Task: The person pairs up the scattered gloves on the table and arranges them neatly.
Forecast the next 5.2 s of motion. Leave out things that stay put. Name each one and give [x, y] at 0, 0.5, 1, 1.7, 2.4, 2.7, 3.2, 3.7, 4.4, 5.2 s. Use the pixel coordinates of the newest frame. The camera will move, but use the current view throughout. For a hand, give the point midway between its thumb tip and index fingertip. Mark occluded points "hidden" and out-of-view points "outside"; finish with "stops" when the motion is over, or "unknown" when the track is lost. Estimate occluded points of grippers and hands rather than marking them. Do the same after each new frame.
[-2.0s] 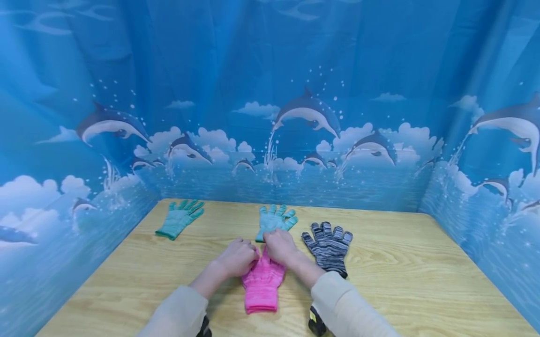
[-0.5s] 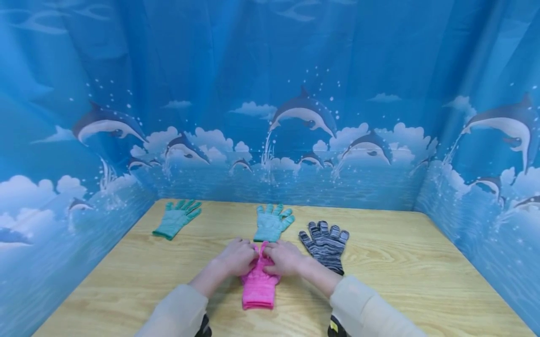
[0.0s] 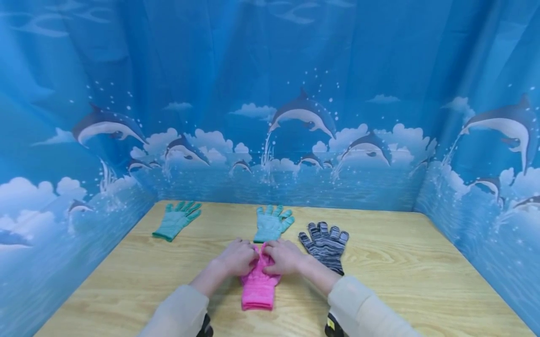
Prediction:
left hand: [255, 264] [253, 270] [251, 269] [256, 270] [256, 272] [256, 274] [261, 275] [267, 286] [262, 297] [261, 298]
right hand: [262, 263] [261, 261] [262, 257] [273, 263] [280, 266] [280, 267] [285, 253] [284, 253] [285, 252] [281, 255]

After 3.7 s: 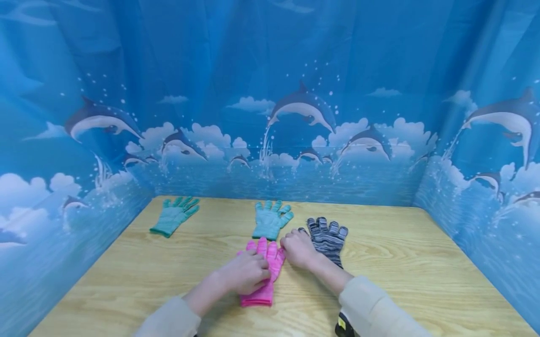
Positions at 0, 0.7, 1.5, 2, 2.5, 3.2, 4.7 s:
left hand: [266, 283] [261, 293] stops
right hand: [283, 250] [284, 248] [280, 251] [279, 248] [282, 249] [278, 264] [271, 244]

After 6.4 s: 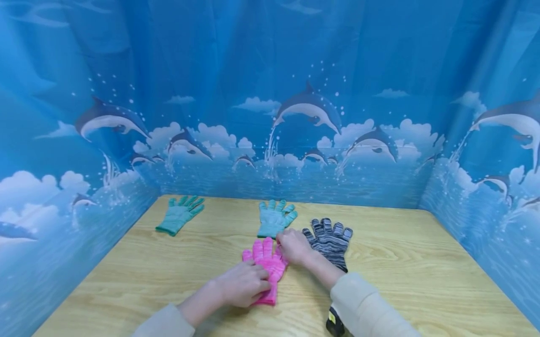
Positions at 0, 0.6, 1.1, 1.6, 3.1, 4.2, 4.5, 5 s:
right hand: [278, 246] [278, 246] [277, 252] [275, 250] [264, 242] [264, 243] [263, 247] [262, 251]

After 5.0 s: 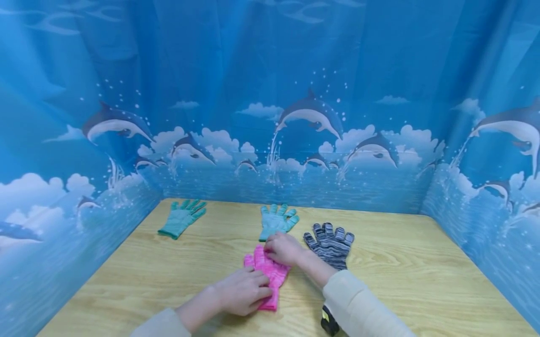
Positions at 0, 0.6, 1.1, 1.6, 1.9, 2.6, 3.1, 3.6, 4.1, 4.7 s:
left hand: [267, 300] [267, 300] [264, 302] [262, 306] [261, 307] [262, 307] [262, 308] [262, 307] [256, 284] [251, 272]
right hand: [264, 254] [267, 254] [267, 253] [261, 252] [256, 249] [255, 247] [254, 247] [255, 262] [259, 260] [260, 271]

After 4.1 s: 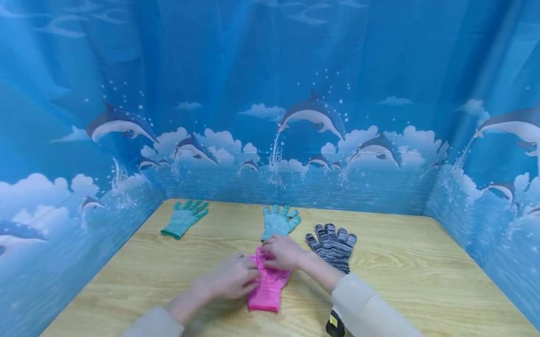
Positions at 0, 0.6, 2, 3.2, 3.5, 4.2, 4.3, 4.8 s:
left hand: [258, 284] [253, 272] [256, 260] [260, 274] [259, 277] [258, 276] [258, 276] [262, 272]
right hand: [261, 260] [262, 272] [267, 272] [270, 259] stops

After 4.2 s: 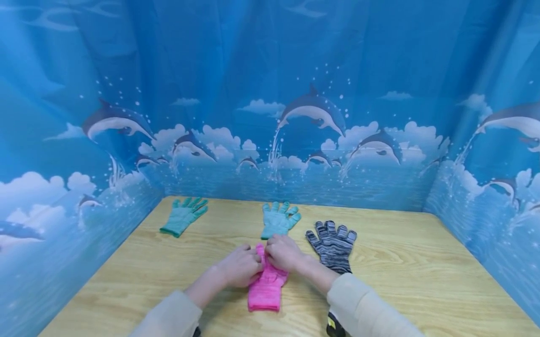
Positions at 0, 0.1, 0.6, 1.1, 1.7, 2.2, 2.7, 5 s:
teal work glove: [183, 216] [183, 216] [183, 216] [183, 216] [183, 216] [183, 216] [182, 216] [179, 227]
left hand: [258, 275] [258, 274] [262, 270] [264, 271] [257, 269] [220, 243] [181, 231] [181, 240]
right hand: [267, 258] [266, 258] [268, 259] [270, 257] [272, 259] [274, 239] [272, 232] [287, 212]

